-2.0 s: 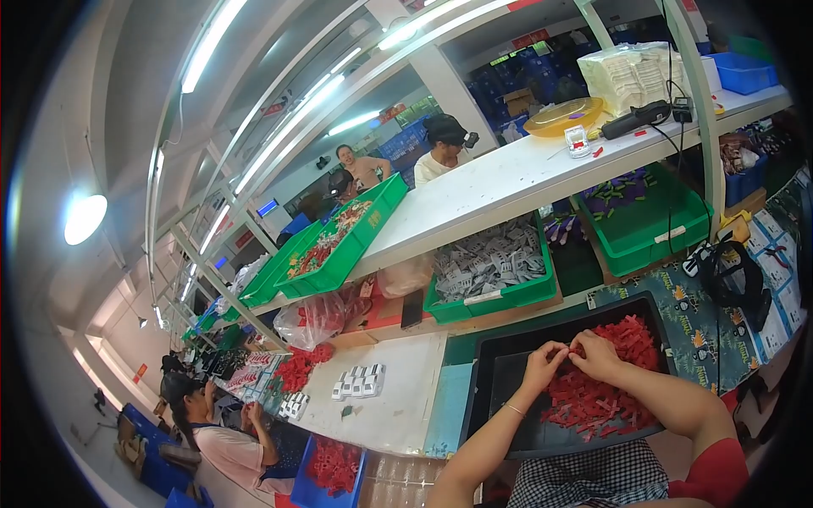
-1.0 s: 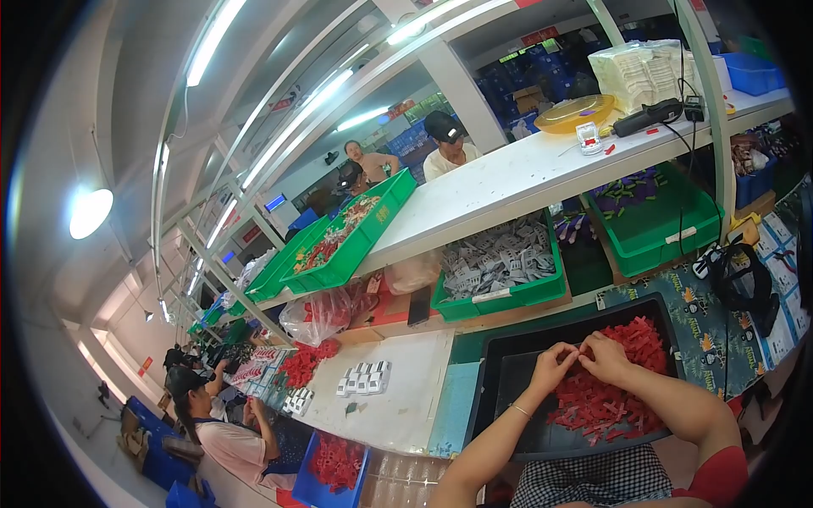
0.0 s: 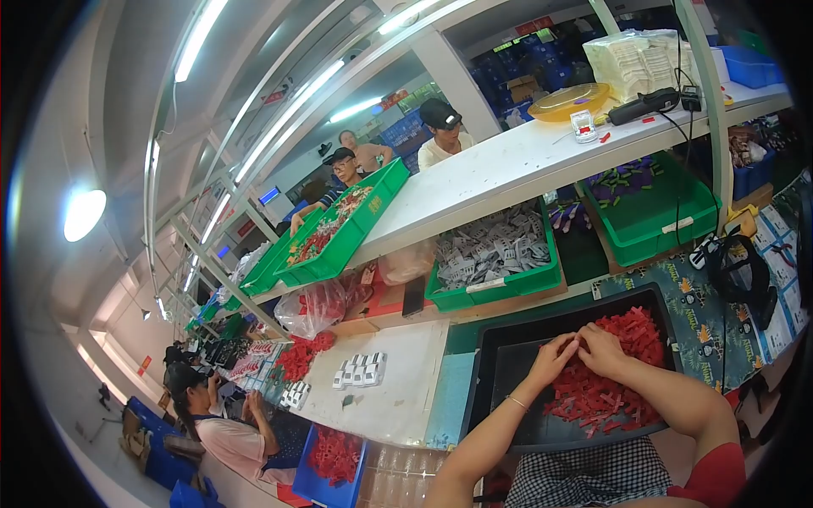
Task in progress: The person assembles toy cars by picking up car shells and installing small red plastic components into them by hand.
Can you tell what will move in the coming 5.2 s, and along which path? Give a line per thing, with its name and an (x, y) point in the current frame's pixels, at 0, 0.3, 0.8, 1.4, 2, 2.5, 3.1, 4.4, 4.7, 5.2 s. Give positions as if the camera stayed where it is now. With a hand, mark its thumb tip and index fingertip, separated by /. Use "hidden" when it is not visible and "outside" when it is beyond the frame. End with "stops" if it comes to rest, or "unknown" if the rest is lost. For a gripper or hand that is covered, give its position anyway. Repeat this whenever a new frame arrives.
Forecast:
left hand: (574, 342)/(574, 333) (575, 344)/(575, 336) (574, 342)/(572, 337) (569, 338)/(566, 347) (569, 339)/(568, 341) (566, 335)/(562, 344) (568, 338)/(566, 343) (569, 339)/(566, 340) (569, 338)/(567, 339) (572, 340)/(565, 346)

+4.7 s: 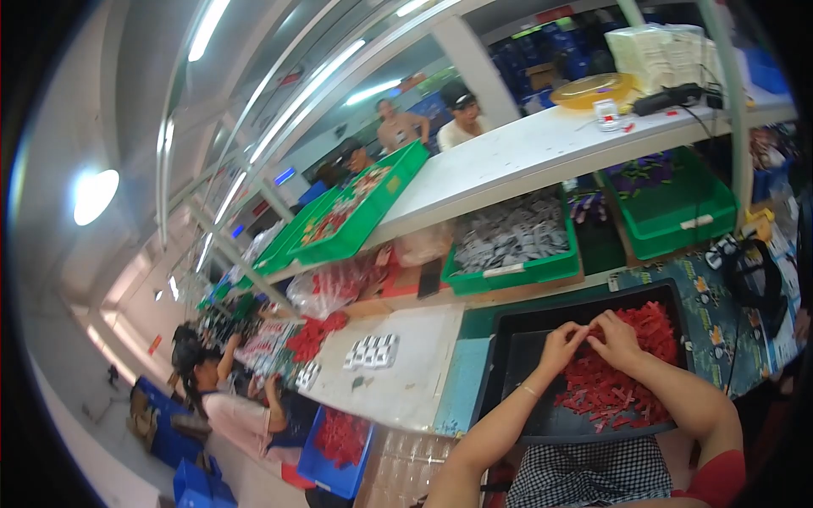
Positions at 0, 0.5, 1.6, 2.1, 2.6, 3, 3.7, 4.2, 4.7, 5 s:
small bunch of red plastic pieces: (591, 329) (589, 329) (606, 321) (602, 318) (593, 326) stops
left hand: (585, 329)/(583, 330) (588, 331)/(580, 336) (617, 431)/(643, 402) (608, 358)/(607, 348) (584, 325)/(586, 328) (595, 329)/(597, 327) (590, 323)/(599, 324) stops
right hand: (591, 338)/(597, 328) (593, 338)/(595, 331) (608, 323)/(609, 319) (609, 317)/(611, 313) (603, 334)/(604, 329) (603, 330)/(603, 325) (600, 332)/(601, 322) stops

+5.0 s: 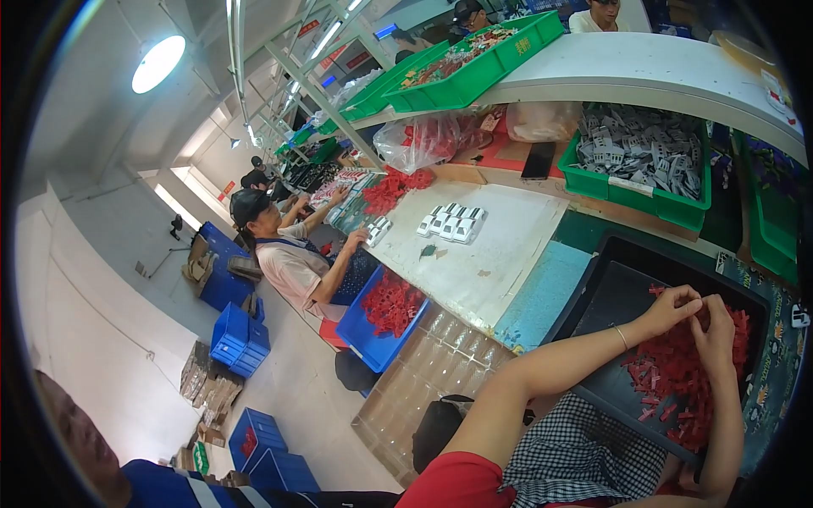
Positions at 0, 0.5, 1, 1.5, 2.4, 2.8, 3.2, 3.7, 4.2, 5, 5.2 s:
small bunch of red plastic pieces: (703, 302) (702, 300) (702, 299) (703, 300) (702, 300) (705, 300) (707, 303) (704, 293) (678, 291) (507, 186) hidden
left hand: (699, 301)/(698, 306) (697, 297)/(698, 303) (697, 297)/(698, 302) (698, 299)/(698, 305) (698, 303)/(699, 305) (700, 303)/(701, 303) (703, 309)/(703, 310) (693, 290)/(694, 295) (678, 276)/(681, 282) (508, 181)/(514, 188) (619, 272)/(620, 268)

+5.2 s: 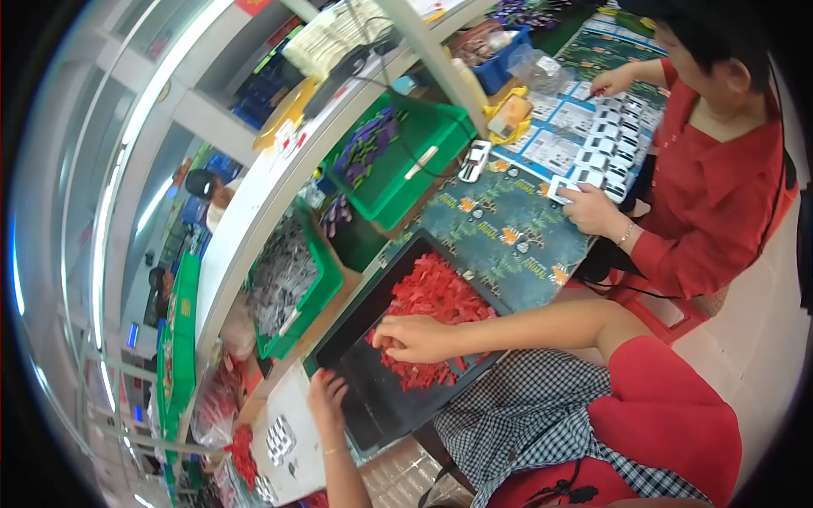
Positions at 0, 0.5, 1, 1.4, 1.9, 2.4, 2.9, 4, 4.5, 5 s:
left hand: (314, 378)/(322, 370) (348, 345)/(355, 334) (351, 340)/(360, 329) (390, 335)/(362, 325) (386, 328)/(368, 315) (378, 327)/(374, 331) (378, 328)/(373, 336) (388, 336)/(380, 342) (396, 331)/(390, 337) (400, 332)/(391, 339)
right hand: (391, 352)/(382, 343) (366, 342)/(352, 337) (363, 337)/(357, 333) (371, 319)/(366, 317) (371, 319)/(368, 314) (368, 331)/(364, 325) (379, 333)/(375, 327) (408, 360)/(403, 355) (421, 364)/(419, 359) (418, 373)/(414, 369)

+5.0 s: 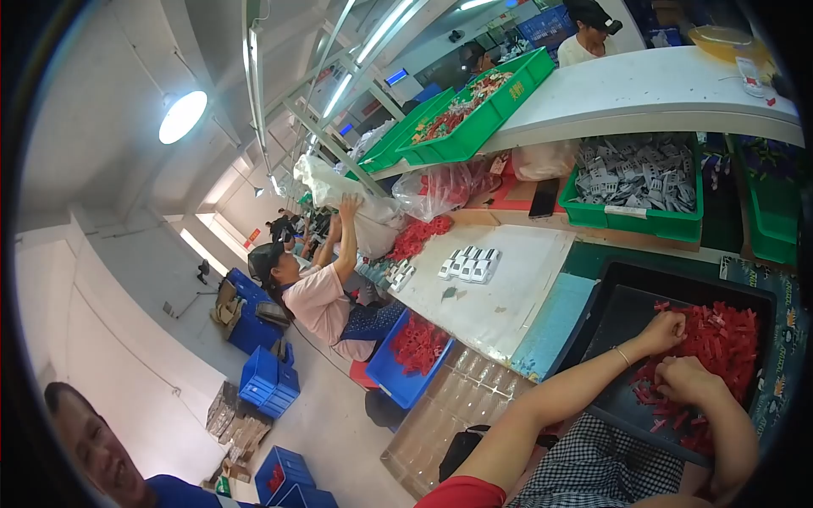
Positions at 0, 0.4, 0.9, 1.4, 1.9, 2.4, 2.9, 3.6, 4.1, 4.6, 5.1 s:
white toy car shell: hidden hidden hidden hidden hidden hidden hidden hidden (752, 338) (673, 311) (683, 317)
left hand: (682, 337)/(673, 333) (688, 337)/(681, 334) (691, 339)/(683, 337) (678, 304)/(675, 286) (519, 285)/(518, 292) (480, 299)/(472, 289) (654, 336)/(659, 319) unknown
right hand: (662, 391)/(662, 382) (656, 401)/(660, 391) (663, 397)/(666, 386) (673, 377)/(673, 369) (670, 381)/(671, 371) (669, 381)/(670, 373) (661, 386)/(662, 372) (681, 384)/(684, 371) (658, 358)/(661, 340) (695, 316)/(697, 314) (692, 321)/(693, 318)

